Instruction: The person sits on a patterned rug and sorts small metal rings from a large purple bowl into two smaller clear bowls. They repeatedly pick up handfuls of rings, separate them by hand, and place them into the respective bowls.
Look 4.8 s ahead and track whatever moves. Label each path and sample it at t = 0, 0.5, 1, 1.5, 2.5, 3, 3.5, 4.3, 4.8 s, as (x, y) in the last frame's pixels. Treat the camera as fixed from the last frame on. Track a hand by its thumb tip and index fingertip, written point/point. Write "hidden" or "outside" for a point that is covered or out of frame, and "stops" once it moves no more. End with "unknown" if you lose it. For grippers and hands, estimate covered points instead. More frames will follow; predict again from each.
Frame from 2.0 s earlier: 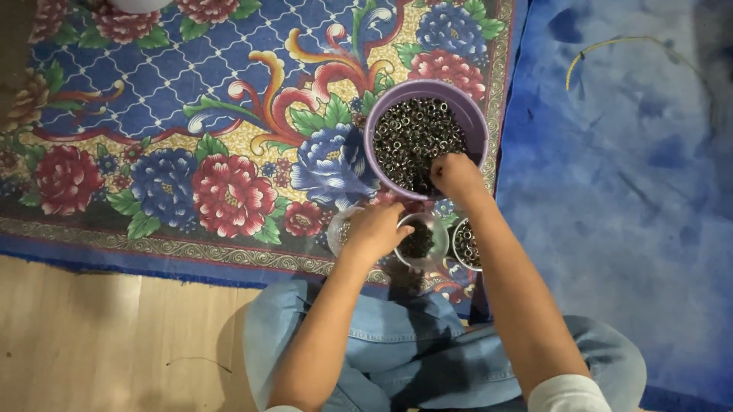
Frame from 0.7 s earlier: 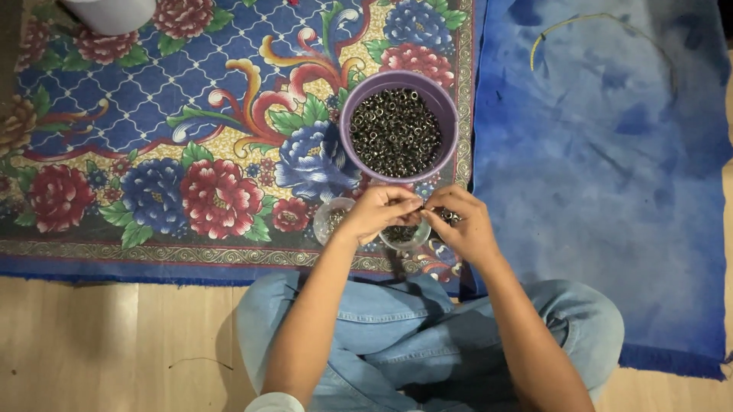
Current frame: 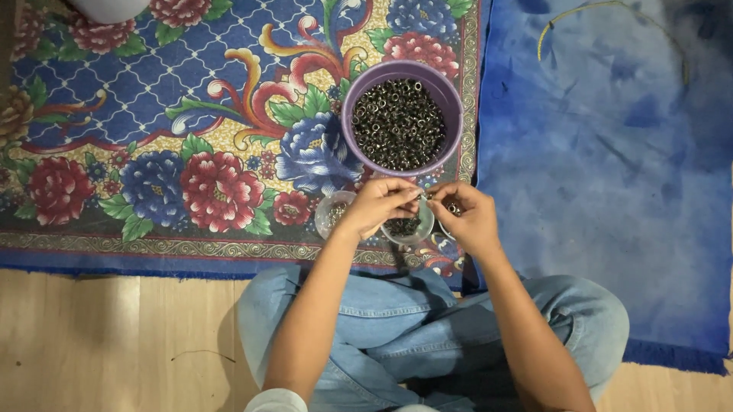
small dark metal ring: (426, 196) (423, 198) (417, 201) (416, 196) (403, 186) (414, 194) (415, 196) stops
left hand: (414, 194)/(418, 191) (416, 199)/(418, 195) (410, 201)/(415, 197) (409, 203)/(412, 194) (395, 190)/(400, 183) (409, 200)/(415, 194) (408, 201)/(415, 197) (412, 200)/(420, 191) (417, 207)/(420, 198)
right hand: (427, 204)/(434, 200) (422, 202)/(421, 195) (420, 203)/(416, 197) (424, 199)/(417, 191) (413, 192)/(410, 186) (411, 196)/(413, 183) (414, 199)/(414, 188) (419, 197)/(422, 187) (425, 199)/(423, 190)

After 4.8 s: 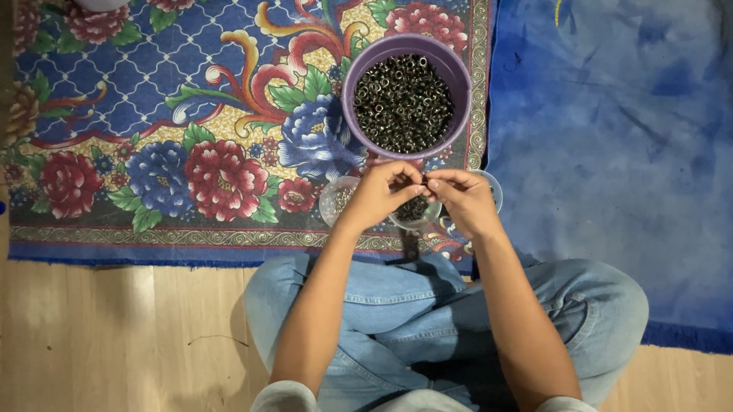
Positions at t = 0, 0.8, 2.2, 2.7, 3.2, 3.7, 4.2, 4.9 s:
left hand: (421, 191)/(424, 182) (419, 189)/(419, 182) (417, 188)/(421, 172) (420, 198)/(425, 186) (405, 190)/(409, 176) (403, 192)/(405, 176) (410, 190)/(412, 175) (391, 185)/(390, 177)
right hand: (430, 183)/(429, 173) (465, 183)/(463, 174) (434, 187)/(431, 179) (424, 190)/(423, 189) (428, 198)/(433, 197) (424, 185)/(425, 182) (405, 182)/(406, 177) (432, 142)/(430, 137)

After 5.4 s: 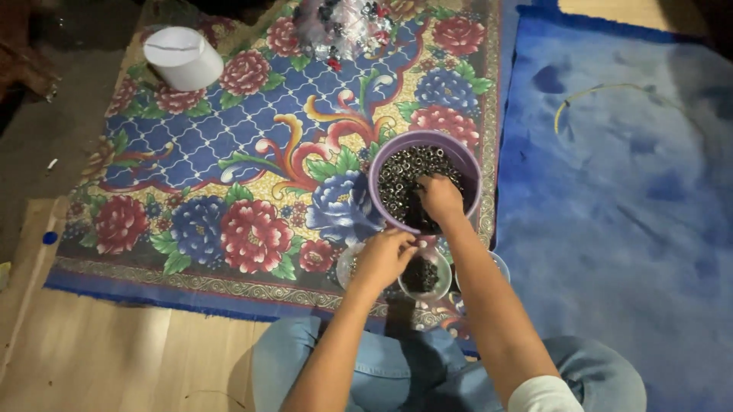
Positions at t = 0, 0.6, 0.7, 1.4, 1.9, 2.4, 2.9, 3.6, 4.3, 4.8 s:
left hand: (413, 251)/(415, 243) (414, 248)/(416, 241) (413, 249)/(414, 242) (410, 227)/(410, 227) (402, 186)/(404, 189) (412, 198)/(407, 192) (407, 247)/(405, 242) (416, 241)/(417, 238) (392, 201)/(394, 195) (387, 184)/(386, 188)
right hand: (424, 192)/(419, 186) (447, 226)/(449, 220) (463, 247)/(461, 233) (486, 281)/(484, 271) (460, 265)/(459, 255) (450, 253)/(448, 237) (419, 259)/(414, 236) (459, 243)/(457, 236) (472, 255)/(478, 238) (470, 257)/(472, 236)

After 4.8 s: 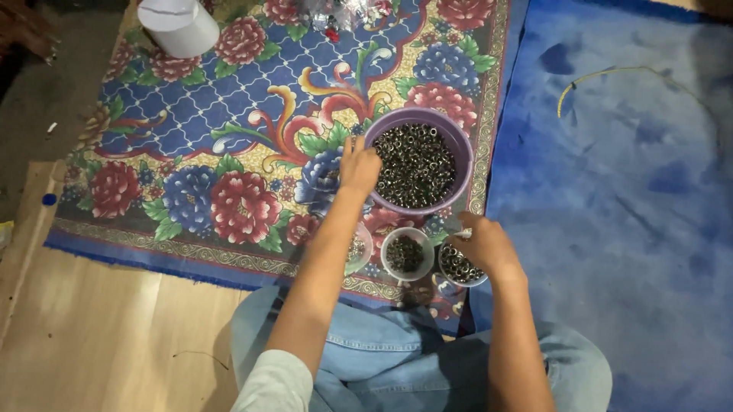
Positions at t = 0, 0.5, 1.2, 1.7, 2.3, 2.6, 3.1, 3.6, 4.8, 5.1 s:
left hand: (375, 162)/(375, 167) (378, 161)/(376, 161) (389, 225)/(387, 222) (404, 230)/(401, 223) (396, 220)/(396, 217) (393, 217)/(393, 213) (391, 216)/(391, 212) (394, 211)/(394, 207) (409, 230)/(411, 220) (407, 229)/(403, 219)
right hand: (452, 240)/(457, 219) (447, 239)/(454, 218) (429, 230)/(425, 215) (407, 234)/(400, 223) (450, 241)/(444, 235) (463, 248)/(458, 250) (445, 211)/(440, 206) (435, 184)/(428, 182) (413, 234)/(407, 221) (404, 229)/(398, 216)

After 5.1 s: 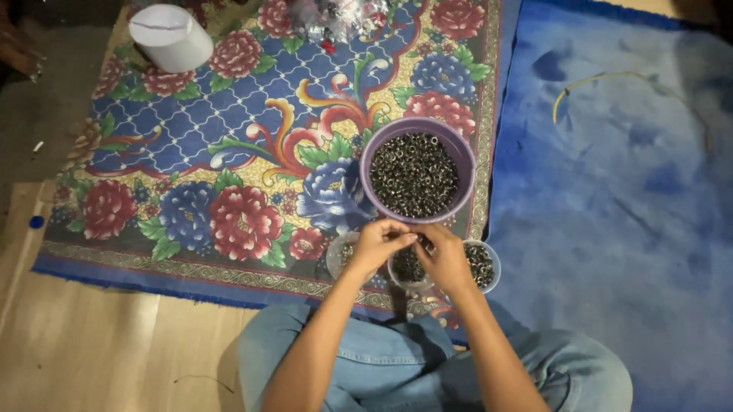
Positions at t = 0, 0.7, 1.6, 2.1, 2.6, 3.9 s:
small dark metal ring: (417, 235) (411, 223) (429, 227) (417, 236) hidden hidden
left hand: (415, 241)/(410, 231) (405, 229)/(400, 216) (410, 232)/(408, 222) (418, 246)/(416, 236) stops
right hand: (414, 241)/(407, 228) (419, 229)/(416, 220) (440, 225)/(429, 217) (422, 238)/(420, 235) (476, 258)/(477, 253) (433, 237)/(418, 237)

